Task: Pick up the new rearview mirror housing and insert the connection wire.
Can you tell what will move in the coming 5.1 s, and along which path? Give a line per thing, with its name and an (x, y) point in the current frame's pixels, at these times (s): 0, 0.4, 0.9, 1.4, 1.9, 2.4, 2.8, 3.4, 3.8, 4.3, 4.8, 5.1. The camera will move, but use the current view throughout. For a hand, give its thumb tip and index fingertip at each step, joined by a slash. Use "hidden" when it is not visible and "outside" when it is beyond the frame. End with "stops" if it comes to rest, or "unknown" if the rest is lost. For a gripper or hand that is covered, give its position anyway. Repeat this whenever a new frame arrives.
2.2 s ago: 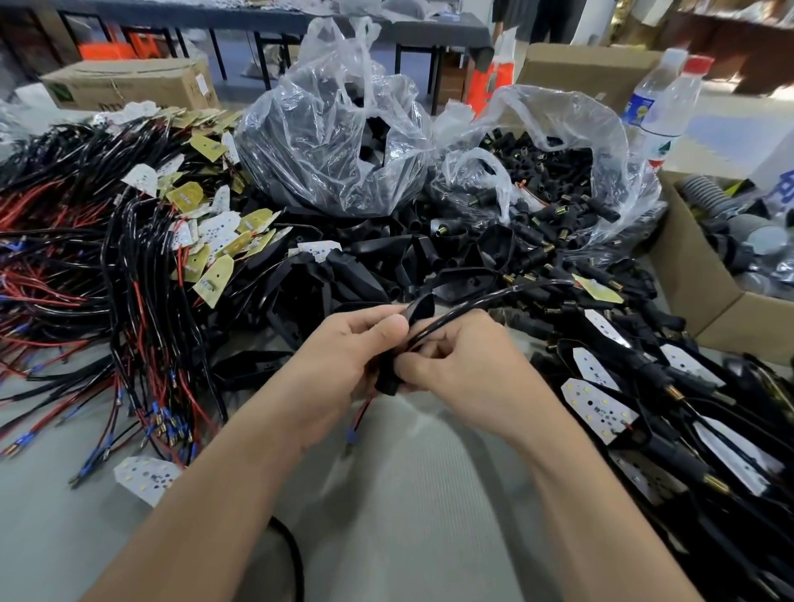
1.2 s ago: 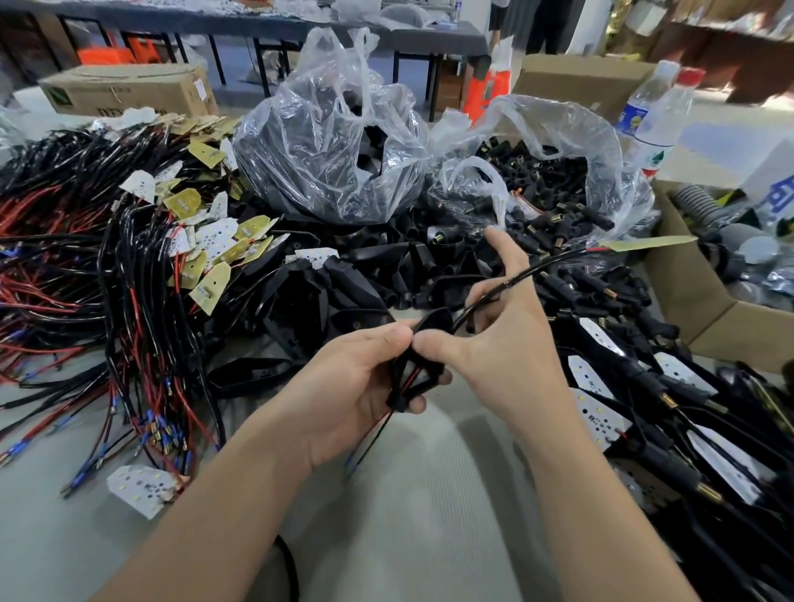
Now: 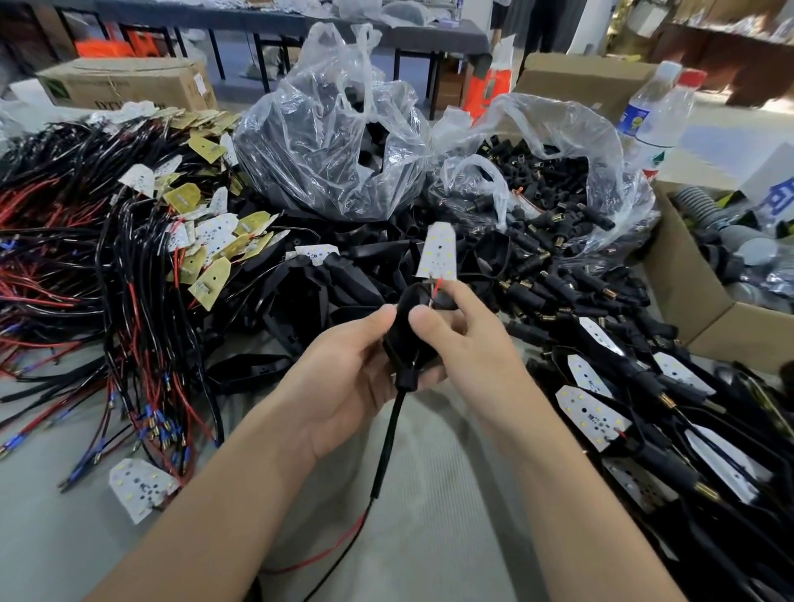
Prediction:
black mirror housing: (411, 333) (381, 298) (371, 325) (364, 318) (352, 309) (371, 324) (384, 336) (383, 324) (371, 318) (383, 345) (369, 342) (375, 339)
wire with LED board: (396, 416) (418, 410) (443, 359) (433, 349) (415, 340) (411, 335) (405, 331) (405, 313) (398, 314) (399, 330) (398, 334) (406, 328)
left hand: (397, 308)/(443, 315) (360, 288)/(394, 280) (359, 312)/(365, 258) (330, 272)/(357, 262) (349, 317)/(355, 258) (377, 331)/(384, 299) (378, 365)/(402, 278) (384, 352)/(399, 295) (381, 344)/(391, 302) (385, 303)/(411, 312) (346, 308)/(381, 305) (356, 310)/(380, 301)
right hand: (413, 313)/(413, 290) (389, 365)/(378, 340) (420, 353)/(417, 372) (420, 347)/(422, 367) (416, 356)/(405, 380) (418, 332)/(402, 298) (402, 328)/(401, 337) (399, 321)/(408, 288) (403, 329)/(399, 341) (401, 339)/(404, 356) (396, 344)/(393, 341) (406, 337)/(396, 288)

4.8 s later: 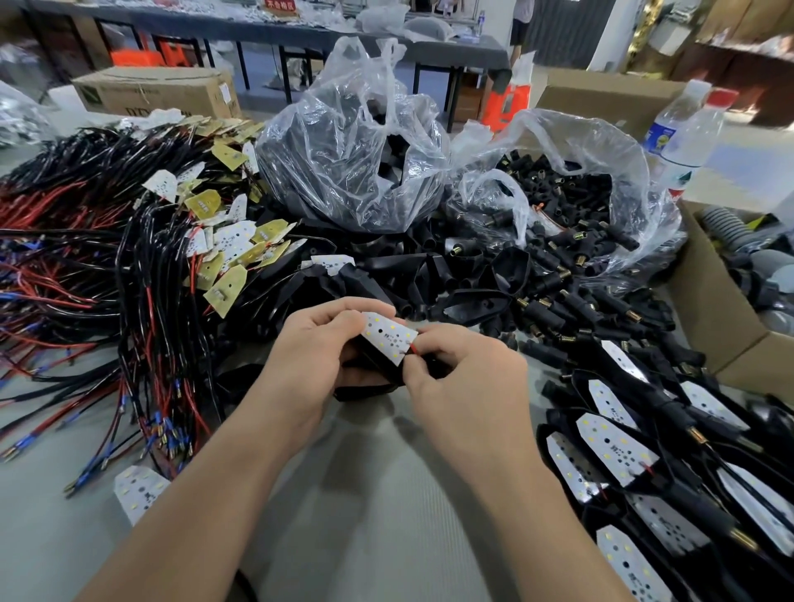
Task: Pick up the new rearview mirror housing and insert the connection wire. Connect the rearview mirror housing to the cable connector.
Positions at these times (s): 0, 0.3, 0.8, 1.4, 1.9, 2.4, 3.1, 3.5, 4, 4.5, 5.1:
black mirror housing: (382, 356) (389, 354) (392, 361) (377, 341) (422, 386) (461, 512) (429, 532) (421, 541) (384, 520) (434, 423) (453, 452)
wire with LED board: (412, 350) (421, 344) (403, 353) (446, 360) (482, 298) (394, 351) (355, 359) (355, 392) (286, 387) (304, 322) (345, 352)
black connector with brass tip: hidden hidden hidden hidden hidden (506, 351) (506, 351) (483, 356) (456, 362) (419, 381) hidden
left hand: (360, 321)/(396, 320) (371, 323)/(396, 315) (375, 342)/(396, 325) (355, 315)/(366, 305) (422, 415)/(433, 361) (344, 297)/(359, 304) (319, 282)/(330, 289) (346, 314)/(361, 312) (284, 275)/(295, 270) (247, 263)/(256, 257) (292, 292)/(316, 279)
right hand: (410, 360)/(407, 357) (421, 354)/(413, 303) (413, 339)/(395, 322) (458, 318)/(450, 340) (480, 288)/(464, 268) (416, 400)/(411, 393) (378, 441)/(398, 446) (479, 362)/(487, 338) (472, 369)/(430, 345) (388, 397)/(378, 382) (441, 358)/(454, 387)

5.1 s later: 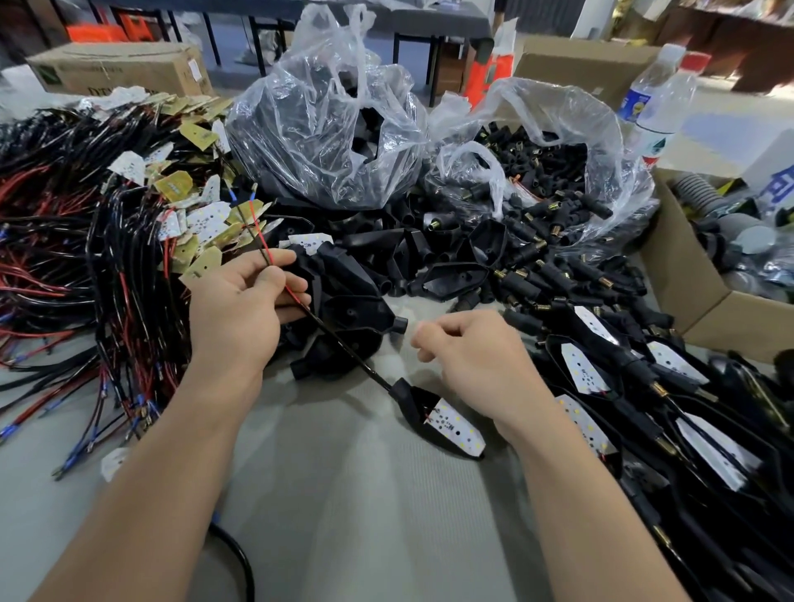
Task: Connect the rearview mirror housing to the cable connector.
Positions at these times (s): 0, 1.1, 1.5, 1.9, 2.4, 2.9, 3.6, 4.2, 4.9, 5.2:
black mirror housing: (434, 420) (395, 583) (397, 586) (378, 581) (383, 580) (384, 578) (381, 579) (388, 578) (396, 577) (395, 575)
wire with LED board: (325, 329) (381, 434) (380, 434) (345, 431) (341, 441) (341, 439) (333, 440) (356, 439) (376, 434) (382, 434)
black connector with brass tip: hidden hidden hidden (443, 325) (453, 295) (437, 304) (407, 316) (418, 312) (411, 320) (425, 322)
left hand: (268, 271)/(291, 258) (398, 341)/(409, 347) (390, 323)/(397, 328) (358, 312)/(376, 271) (391, 320)/(403, 306) (394, 317)/(404, 309) (391, 328)/(402, 296) (402, 343)/(401, 340) (410, 352)/(398, 352) (420, 353)/(409, 317)
right hand: (419, 330)/(434, 358) (408, 311)/(405, 328) (412, 315)/(412, 335) (410, 322)/(412, 303) (462, 282)/(456, 265) (448, 287)/(439, 271) (420, 313)/(411, 306) (426, 304)/(433, 291) (416, 300)/(418, 293) (446, 282)/(426, 300)

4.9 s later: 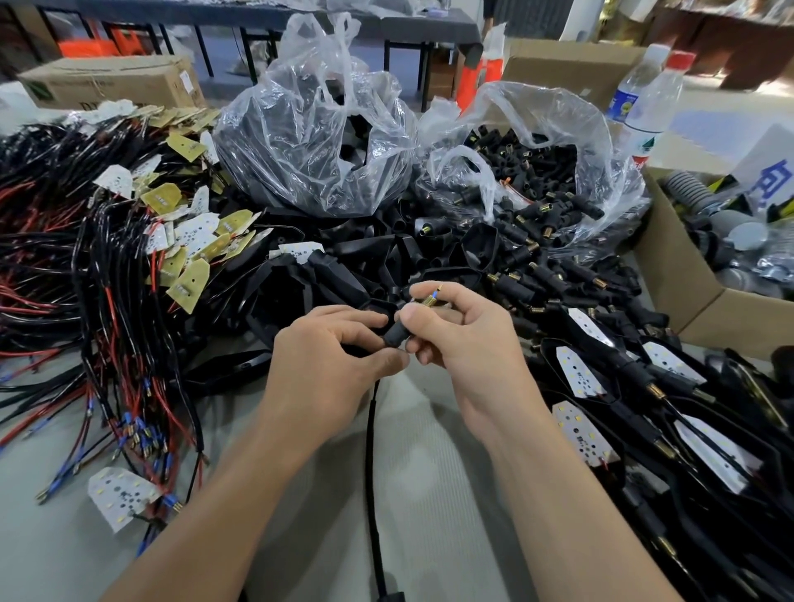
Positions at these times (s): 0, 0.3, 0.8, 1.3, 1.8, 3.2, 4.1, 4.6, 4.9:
black mirror housing: (392, 597) (391, 596) (380, 593) (391, 596) (401, 600) (374, 575) (370, 582) stops
wire with LED board: (370, 447) (375, 448) (371, 459) (403, 456) (394, 445) (351, 435) (346, 437) (354, 431) (343, 439)
black connector with brass tip: (402, 329) (416, 331) (403, 359) (398, 352) (380, 339) (354, 313) (352, 315) (349, 310) (368, 322)
left hand: (403, 362)/(390, 362) (413, 362)/(400, 326) (403, 376)/(427, 347) (387, 332)/(406, 323) (365, 319)/(377, 302) (331, 296)/(338, 278) (334, 298)/(334, 281) (328, 295)/(328, 281) (349, 305)/(352, 287)
right hand: (407, 309)/(409, 301) (437, 290)/(417, 308) (454, 269)/(433, 291) (478, 280)/(455, 306) (413, 320)/(409, 306) (387, 364)/(389, 364) (385, 354)/(384, 363) (383, 341)/(386, 340) (381, 344)/(383, 348)

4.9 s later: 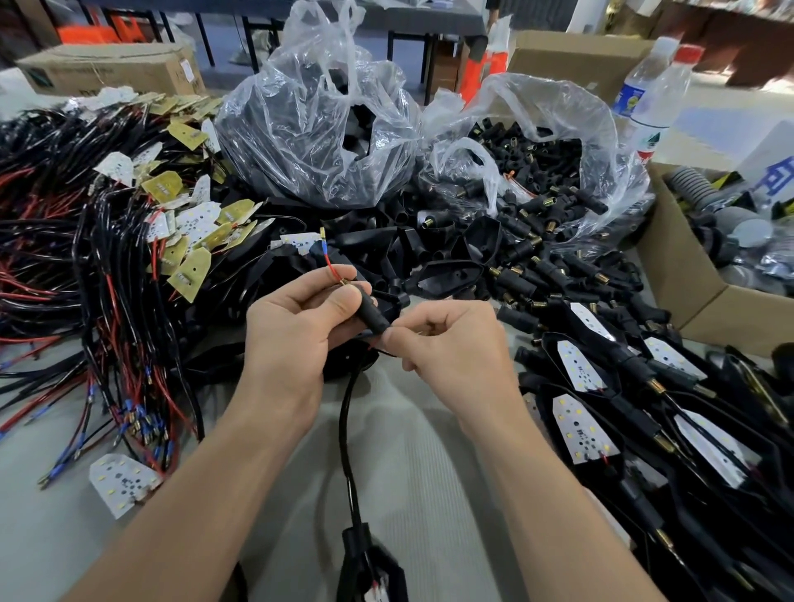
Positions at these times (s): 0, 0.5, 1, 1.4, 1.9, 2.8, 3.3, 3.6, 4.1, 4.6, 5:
black mirror housing: (370, 571) (366, 569) (365, 577) (363, 579) (360, 595) (404, 596) (397, 594) (409, 573) (455, 512) (469, 518) (476, 535)
wire with LED board: (344, 428) (344, 422) (335, 434) (346, 435) (336, 441) (378, 440) (372, 432) (398, 408) (397, 354) (403, 351) (411, 361)
black connector with brass tip: (370, 313) (364, 309) (366, 308) (354, 312) (340, 321) (338, 350) (343, 332) (337, 315) (330, 287) (354, 310) (370, 317)
left hand: (351, 295)/(355, 277) (343, 293)/(344, 276) (347, 286)/(349, 268) (324, 274)/(329, 274) (323, 269)/(331, 279) (274, 248)/(282, 252) (326, 287)/(348, 294) (305, 273)/(322, 277) (299, 262)/(308, 272) (330, 275)/(334, 285) (344, 280)/(362, 293)
right hand: (383, 335)/(385, 339) (390, 332)/(390, 343) (373, 339)/(385, 302) (377, 332)/(383, 323) (348, 338)/(342, 359) (348, 362)/(343, 403) (343, 353)/(343, 383) (353, 342)/(361, 366) (381, 331)/(374, 345) (379, 329)/(375, 342) (368, 329)/(377, 342)

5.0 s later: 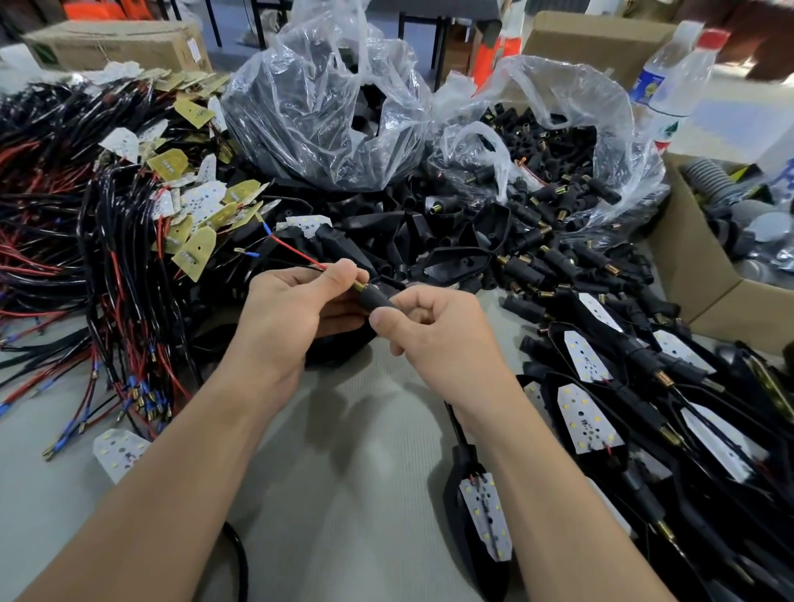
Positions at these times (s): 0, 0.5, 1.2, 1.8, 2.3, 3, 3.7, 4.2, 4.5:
black mirror housing: (476, 521) (454, 484) (425, 436) (409, 373) (430, 331) (424, 341) (419, 317) (418, 314) (418, 310)
wire with LED board: (416, 348) (337, 306) (317, 292) (325, 242) (299, 254) (288, 262) (294, 247) (304, 251) (300, 252)
black connector with brass tip: (376, 302) (364, 335) (374, 345) (373, 289) (371, 285) (372, 310) (365, 288) stops
left hand: (350, 263)/(368, 277) (293, 240)/(302, 250) (227, 214)/(244, 223) (356, 278)/(368, 274) (345, 280)/(360, 269) (354, 300)/(361, 290) (350, 274)/(358, 270) (348, 278)/(358, 266) (347, 280)/(353, 261)
right hand: (373, 313)/(382, 327) (366, 341)/(380, 384) (374, 378)/(397, 376) (384, 352)/(392, 319) (416, 318)/(404, 306) (412, 336)/(388, 321) (416, 311)/(418, 295) (423, 297)/(419, 298) (422, 295)/(418, 305)

